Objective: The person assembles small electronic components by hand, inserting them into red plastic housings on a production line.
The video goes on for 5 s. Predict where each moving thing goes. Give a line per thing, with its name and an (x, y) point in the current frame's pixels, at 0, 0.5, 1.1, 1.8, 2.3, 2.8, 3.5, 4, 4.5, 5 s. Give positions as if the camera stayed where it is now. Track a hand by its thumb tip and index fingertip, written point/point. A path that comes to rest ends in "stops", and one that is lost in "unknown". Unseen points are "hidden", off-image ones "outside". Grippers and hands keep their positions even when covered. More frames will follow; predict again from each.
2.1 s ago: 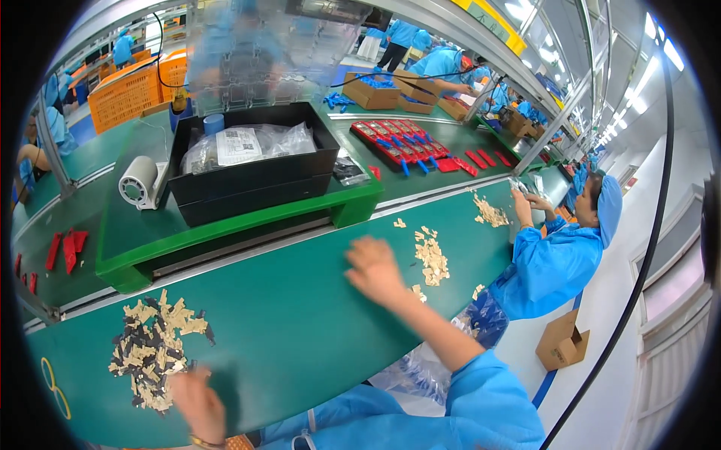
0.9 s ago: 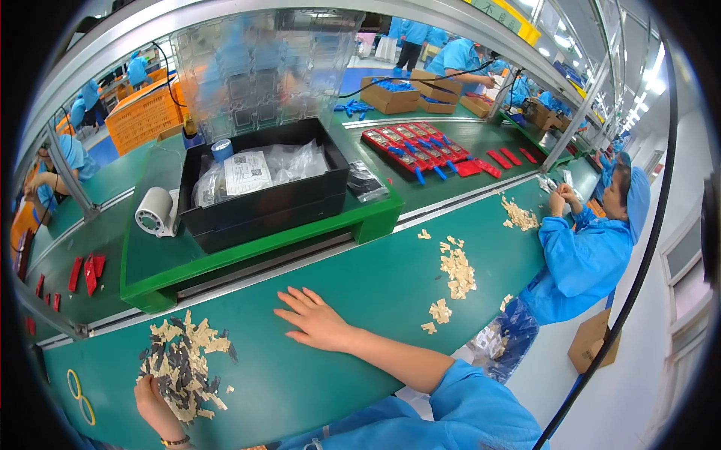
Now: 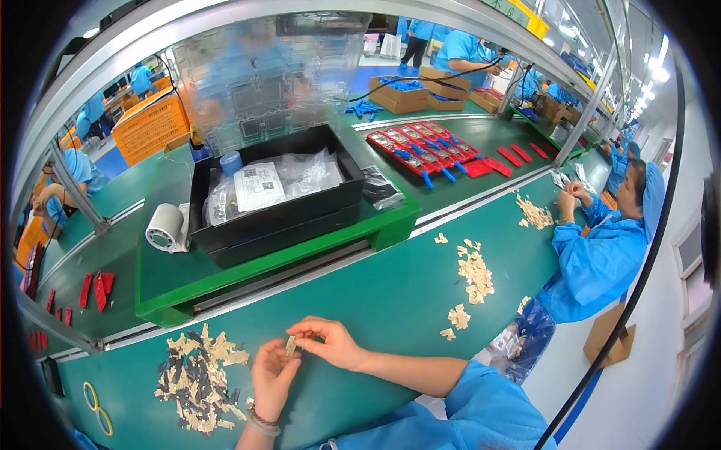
small black adhesive component: (291, 345) (294, 353) (311, 345) (300, 350) (318, 344) (313, 339) (315, 338) (302, 351) (310, 341) (306, 349)
left hand: (292, 357)/(287, 352) (288, 357)/(287, 356) (309, 350)/(317, 346) (300, 358)/(305, 356) (318, 354)/(321, 350) (313, 348)/(312, 343) (315, 353)/(317, 346) (305, 358)/(304, 354) (308, 353)/(308, 351) (309, 359)/(308, 358)
right hand: (297, 342)/(286, 331) (300, 355)/(296, 348) (314, 352)/(306, 347) (301, 344)/(300, 341) (321, 337)/(323, 334) (322, 338)/(313, 335) (319, 339)/(312, 329) (309, 349)/(302, 349) (317, 336)/(314, 336) (313, 346)/(311, 344)

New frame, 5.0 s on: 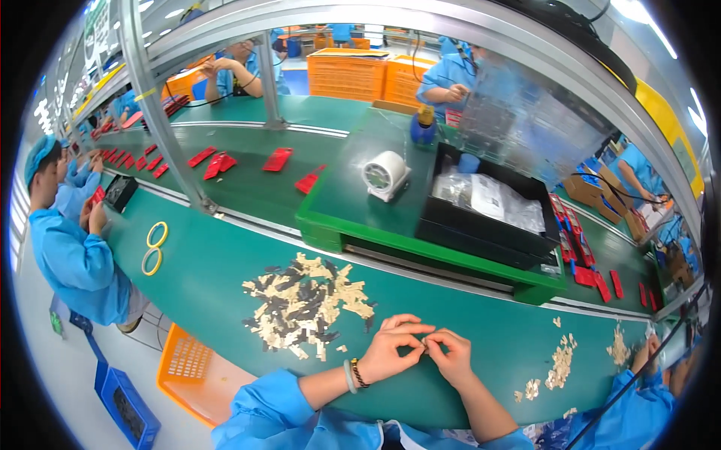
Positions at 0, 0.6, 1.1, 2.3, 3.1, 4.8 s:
small black adhesive component: (425, 342) (432, 349) (426, 342) (415, 337) (439, 330) hidden
left hand: (422, 351)/(423, 350) (422, 354)/(424, 347) (420, 344)/(416, 341) (409, 337)/(420, 318) (398, 335)/(411, 329) (447, 351)/(450, 323)
right hand: (430, 343)/(430, 340) (430, 352)/(438, 343) (418, 348)/(428, 340) (417, 345)/(423, 339) (435, 335)/(441, 323) (461, 347)/(485, 319)

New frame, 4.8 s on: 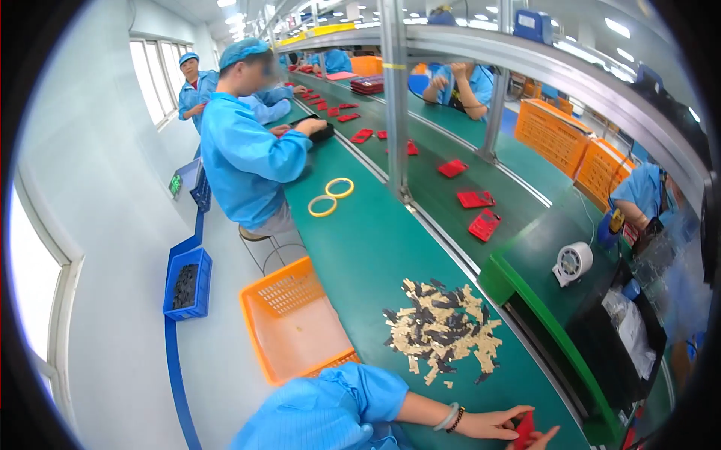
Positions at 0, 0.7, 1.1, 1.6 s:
red plastic housing: (524, 429) (500, 435) stops
left hand: (514, 434)/(532, 413) (490, 448)/(503, 435) (482, 446)/(504, 433) (481, 445)/(506, 429)
right hand: (519, 438)/(553, 427) (537, 422)/(534, 424) (523, 412)/(520, 413) (516, 411)/(516, 412)

